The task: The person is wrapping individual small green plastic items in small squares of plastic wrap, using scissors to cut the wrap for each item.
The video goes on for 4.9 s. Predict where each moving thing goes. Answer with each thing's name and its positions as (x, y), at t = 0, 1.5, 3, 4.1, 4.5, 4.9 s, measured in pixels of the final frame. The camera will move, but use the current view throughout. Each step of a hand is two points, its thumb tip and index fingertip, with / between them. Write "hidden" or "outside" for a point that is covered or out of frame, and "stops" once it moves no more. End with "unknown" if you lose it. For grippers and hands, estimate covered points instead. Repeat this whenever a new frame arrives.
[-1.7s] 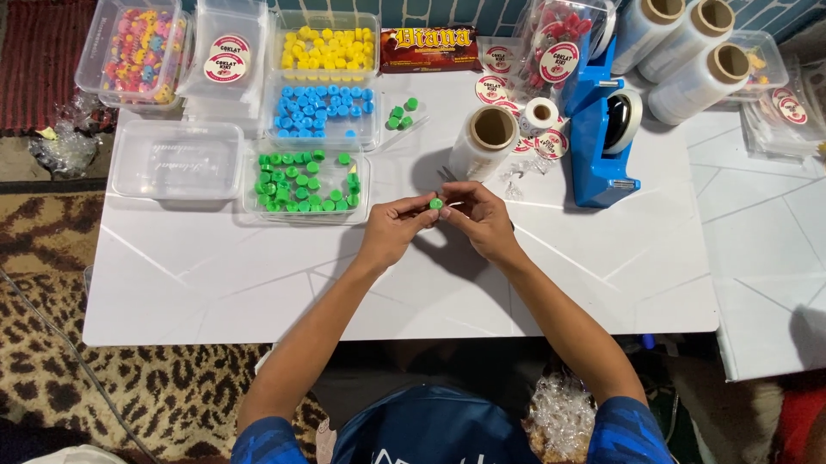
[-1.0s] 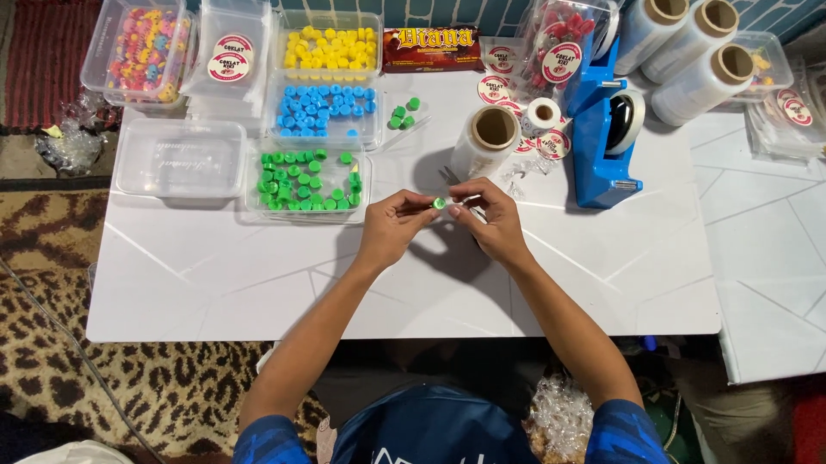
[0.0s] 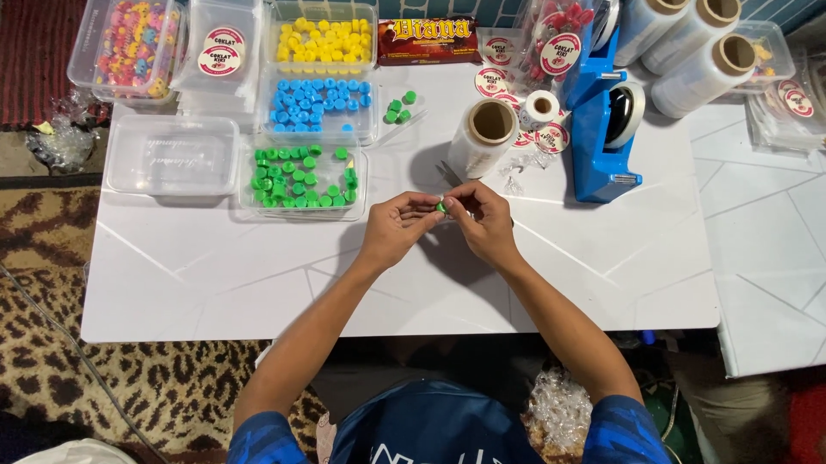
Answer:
green cap with clear plastic sleeve: (441, 206) (440, 203) (437, 206) (435, 206) (431, 211) (435, 190)
left hand: (442, 216)/(439, 200) (439, 209)/(433, 202) (435, 205)/(432, 201) (434, 207)/(424, 196) (413, 190)/(411, 199) (396, 185)/(399, 196)
right hand: (448, 199)/(446, 198) (442, 210)/(450, 181) (437, 211)/(445, 186) (441, 212)/(438, 206) (435, 220)/(437, 215) (431, 227)/(435, 208)

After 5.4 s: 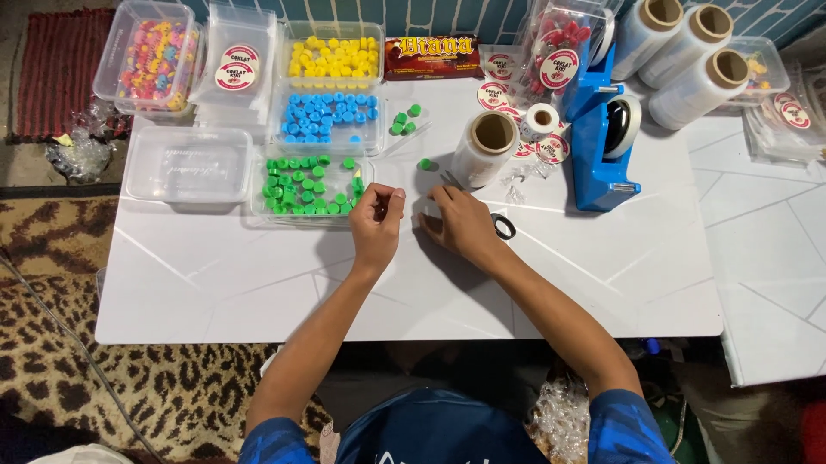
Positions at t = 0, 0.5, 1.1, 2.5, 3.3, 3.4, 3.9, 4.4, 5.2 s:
green cap with clear plastic sleeve: (426, 166) (433, 96) stops
narrow clear plastic sleeve: hidden hidden hidden (443, 212) (452, 208) (452, 205) (444, 192) (449, 195) (438, 197)
left hand: (398, 191)/(401, 203) (397, 190)/(399, 204) (392, 187)/(396, 198) (445, 220)/(440, 215) (443, 224)/(443, 219) (440, 220)/(440, 216) (437, 214)/(437, 210) stops
right hand: (420, 220)/(431, 200) (414, 200)/(426, 164) (419, 201)/(424, 172) (447, 207)/(446, 208) (461, 195)/(457, 194) (460, 196)/(456, 189) (453, 206)/(444, 202) (447, 209)/(444, 209) (442, 219)/(445, 197)

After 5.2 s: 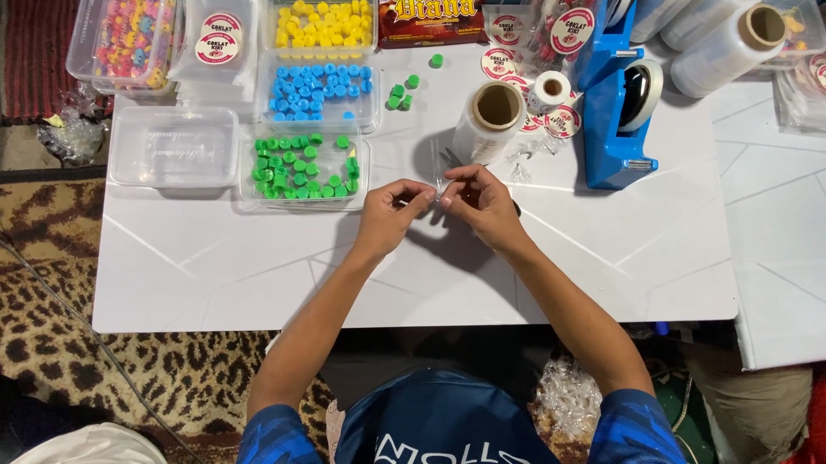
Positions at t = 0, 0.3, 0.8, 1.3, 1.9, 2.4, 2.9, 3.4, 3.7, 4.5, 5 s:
narrow clear plastic sleeve: (438, 178) (438, 176) (446, 168) (437, 172) (432, 180) (432, 198) (438, 215) (435, 219) (432, 227) (428, 238) (421, 234)
left hand: (433, 194)/(433, 192) (432, 192)/(434, 193) (431, 192)/(430, 208) (432, 195)/(434, 199) (429, 194)/(431, 201) (425, 187)/(432, 207) (439, 196)/(436, 191) (434, 192)/(436, 194) (437, 200)/(439, 200) (434, 204)/(436, 205) (429, 200)/(431, 206)
right hand: (442, 201)/(445, 178) (445, 199)/(449, 178) (450, 193)/(453, 174) (450, 192)/(455, 176) (432, 210)/(434, 192) (439, 202)/(437, 196) (438, 207)/(437, 194) (439, 204)/(438, 192) (444, 198)/(442, 189) (442, 205)/(441, 203) (448, 203)/(446, 202)

